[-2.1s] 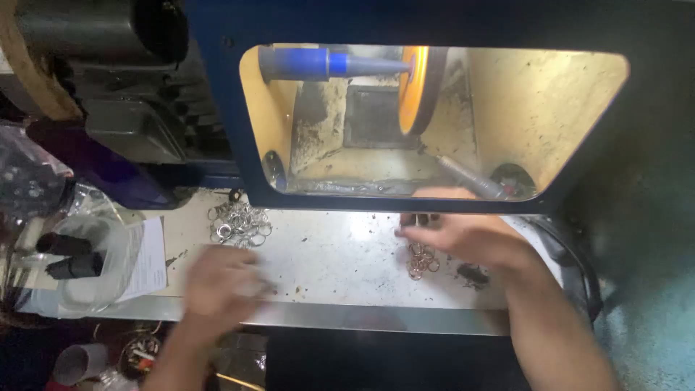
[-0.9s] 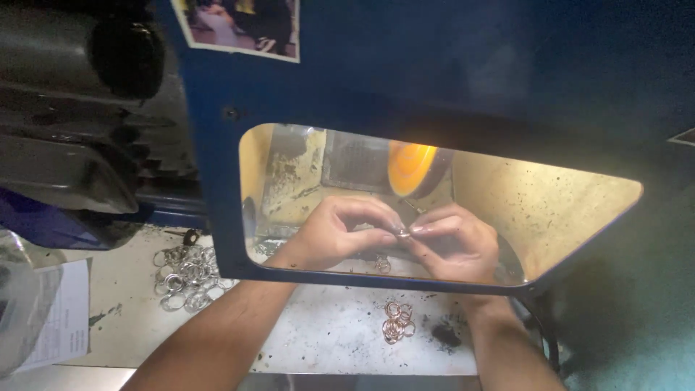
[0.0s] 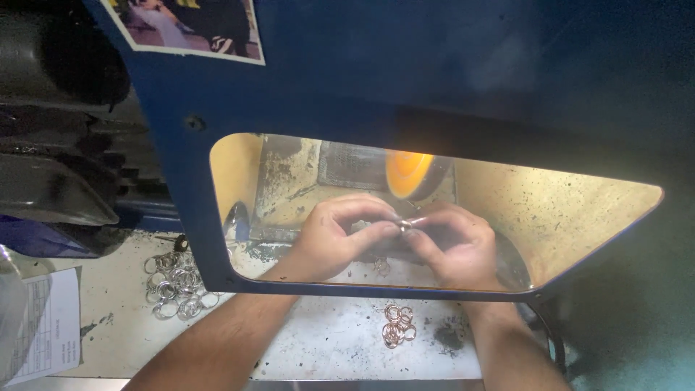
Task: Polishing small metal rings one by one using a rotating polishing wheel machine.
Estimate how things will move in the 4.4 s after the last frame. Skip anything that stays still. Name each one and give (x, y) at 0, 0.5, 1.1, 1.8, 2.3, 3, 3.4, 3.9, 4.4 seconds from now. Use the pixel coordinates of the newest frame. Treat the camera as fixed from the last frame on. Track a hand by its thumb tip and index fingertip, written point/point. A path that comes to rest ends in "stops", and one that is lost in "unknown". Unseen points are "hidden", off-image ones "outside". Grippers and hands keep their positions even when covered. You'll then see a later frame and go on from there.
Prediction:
small shiny metal ring: (403, 225) (397, 203) (398, 211) (394, 200) (393, 200) (394, 198) (392, 194) (397, 201) (406, 229)
left hand: (393, 225)/(399, 220) (391, 202)/(395, 204) (394, 209)/(394, 205) (391, 198)/(395, 196) (387, 198)/(390, 193) (386, 199)/(391, 191) (387, 197)/(387, 190) (388, 203)/(393, 197) (401, 227)/(404, 230)
right hand: (409, 229)/(411, 220) (397, 200)/(397, 206) (398, 215)/(404, 205) (388, 200)/(392, 192) (389, 209)/(388, 198) (387, 207)/(389, 201) (390, 200)/(381, 199) (396, 205)/(389, 204) (408, 228)/(410, 220)

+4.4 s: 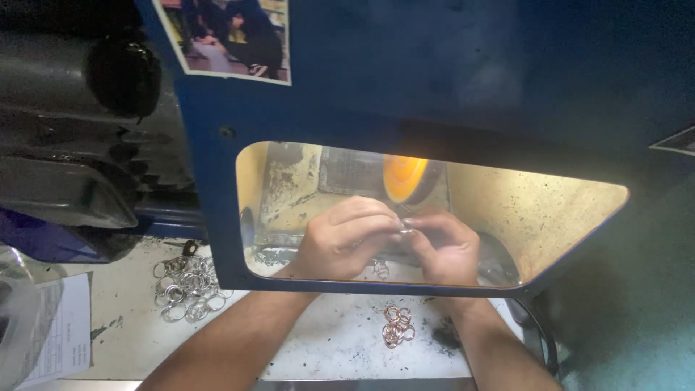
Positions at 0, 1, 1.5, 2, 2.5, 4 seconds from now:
small shiny metal ring: (404, 230) (404, 233) (400, 223) (398, 213) (396, 207) (406, 211)
left hand: (400, 227)/(402, 229) (404, 233)/(403, 234) (393, 222)/(396, 217) (396, 218)/(399, 211) (393, 214)/(398, 207) (397, 220)/(402, 212)
right hand: (406, 231)/(408, 223) (405, 235)/(408, 229) (401, 222)/(408, 222) (393, 221)/(399, 214) (395, 213)/(398, 208) (406, 209)/(409, 210)

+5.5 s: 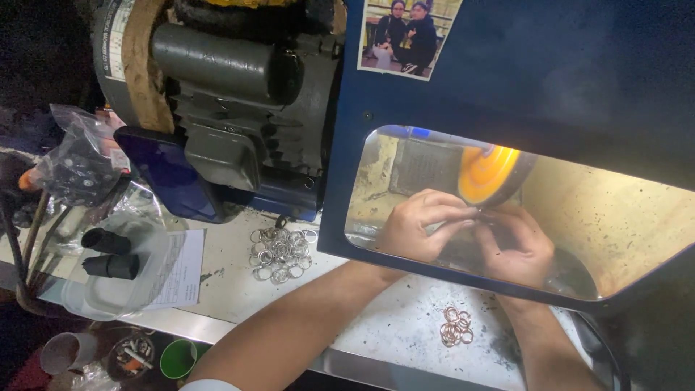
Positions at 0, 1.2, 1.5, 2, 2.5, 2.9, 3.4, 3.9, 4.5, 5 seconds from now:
small shiny metal ring: (480, 214) (474, 213) (472, 213) (476, 217) (476, 214) (469, 216) (472, 213) (474, 218) (468, 212) (467, 208)
right hand: (479, 213)/(479, 214) (474, 224)/(475, 219) (474, 223)/(474, 219) (477, 225)/(479, 220) (476, 219)/(478, 215) (470, 218)/(471, 214) (471, 218)/(475, 214) (473, 225)/(476, 225) (470, 215)/(464, 214) (468, 209)/(462, 212)

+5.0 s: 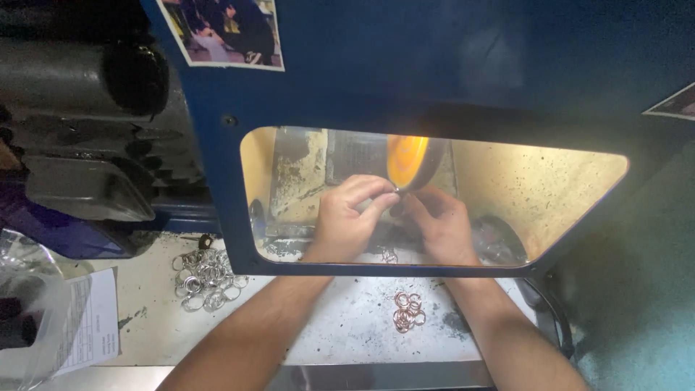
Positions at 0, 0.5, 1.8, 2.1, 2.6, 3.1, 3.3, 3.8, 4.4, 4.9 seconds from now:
left hand: (396, 194)/(397, 191) (392, 211)/(390, 210) (403, 233)/(400, 210) (397, 221)/(402, 211) (395, 222)/(401, 211) (400, 227)/(402, 214) (397, 228)/(402, 214) (399, 225)/(405, 210) (396, 218)/(400, 216) (400, 226)/(400, 210)
right hand: (400, 192)/(397, 194) (400, 252)/(398, 246) (410, 222)/(417, 206) (408, 224)/(412, 212) (413, 221)/(414, 209) (411, 222)/(411, 213) (413, 221)/(414, 212) (412, 225)/(409, 216) (408, 219)/(406, 212) (408, 219)/(408, 209)

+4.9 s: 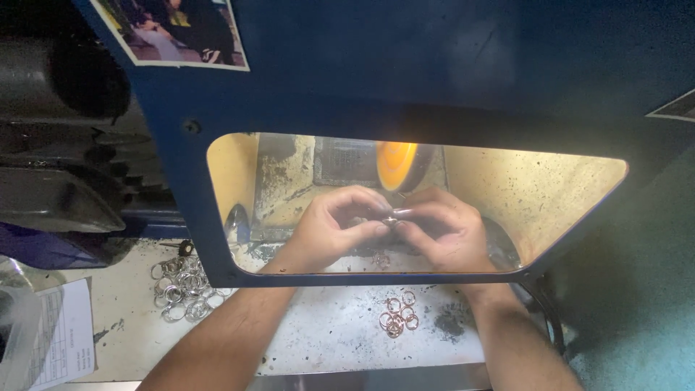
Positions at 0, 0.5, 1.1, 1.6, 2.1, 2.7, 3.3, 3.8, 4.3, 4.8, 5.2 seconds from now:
small shiny metal ring: (391, 220) (389, 219) (390, 220) (392, 223) (390, 223) (394, 224) (390, 225) (393, 212) (386, 194) (389, 207) (385, 193)
left hand: (388, 229)/(388, 213) (387, 225)/(387, 213) (383, 224)/(387, 213) (385, 229)/(386, 220) (385, 228)/(385, 216) (387, 230)/(390, 222) (385, 226)/(390, 220) (384, 215)/(389, 207) (380, 191)/(379, 185) (383, 206)/(385, 201) (380, 190)/(382, 187)
right hand: (397, 223)/(396, 212) (397, 221)/(397, 212) (397, 222)/(397, 214) (394, 223)/(394, 215) (396, 225)/(395, 218) (396, 223)/(394, 216) (396, 228)/(399, 220) (398, 211)/(399, 205) (389, 194)/(387, 189) (396, 208)/(397, 204) (379, 194)/(384, 187)

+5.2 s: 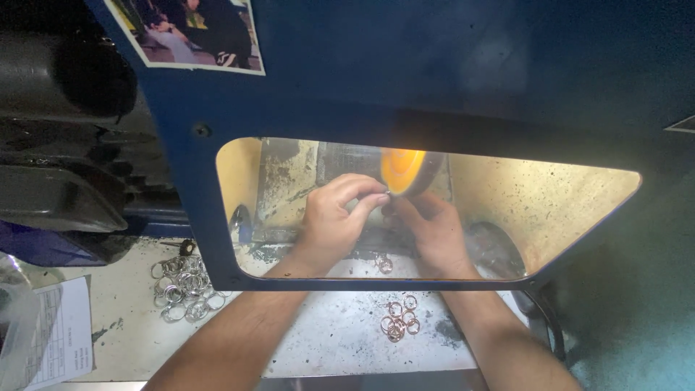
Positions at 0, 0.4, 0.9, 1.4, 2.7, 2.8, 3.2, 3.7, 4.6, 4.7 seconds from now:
small shiny metal ring: (390, 195) (390, 195) (392, 199) (390, 194) (396, 215) (396, 218) (399, 216) (391, 197) (403, 228) (404, 228)
left hand: (386, 192)/(388, 190) (385, 193)/(385, 189) (387, 197)/(391, 195) (385, 193)/(389, 192) (388, 213)/(394, 210) (389, 217)/(393, 216) (391, 220)/(396, 214) (385, 194)/(388, 193) (397, 227)/(396, 229) (399, 229)/(398, 228)
right hand: (384, 196)/(388, 189) (384, 197)/(386, 189) (391, 203)/(386, 197) (389, 202)/(387, 194) (401, 218)/(403, 213) (401, 223)/(404, 217) (403, 218)/(406, 211) (383, 202)/(385, 203) (407, 227)/(408, 219) (404, 227)/(407, 219)

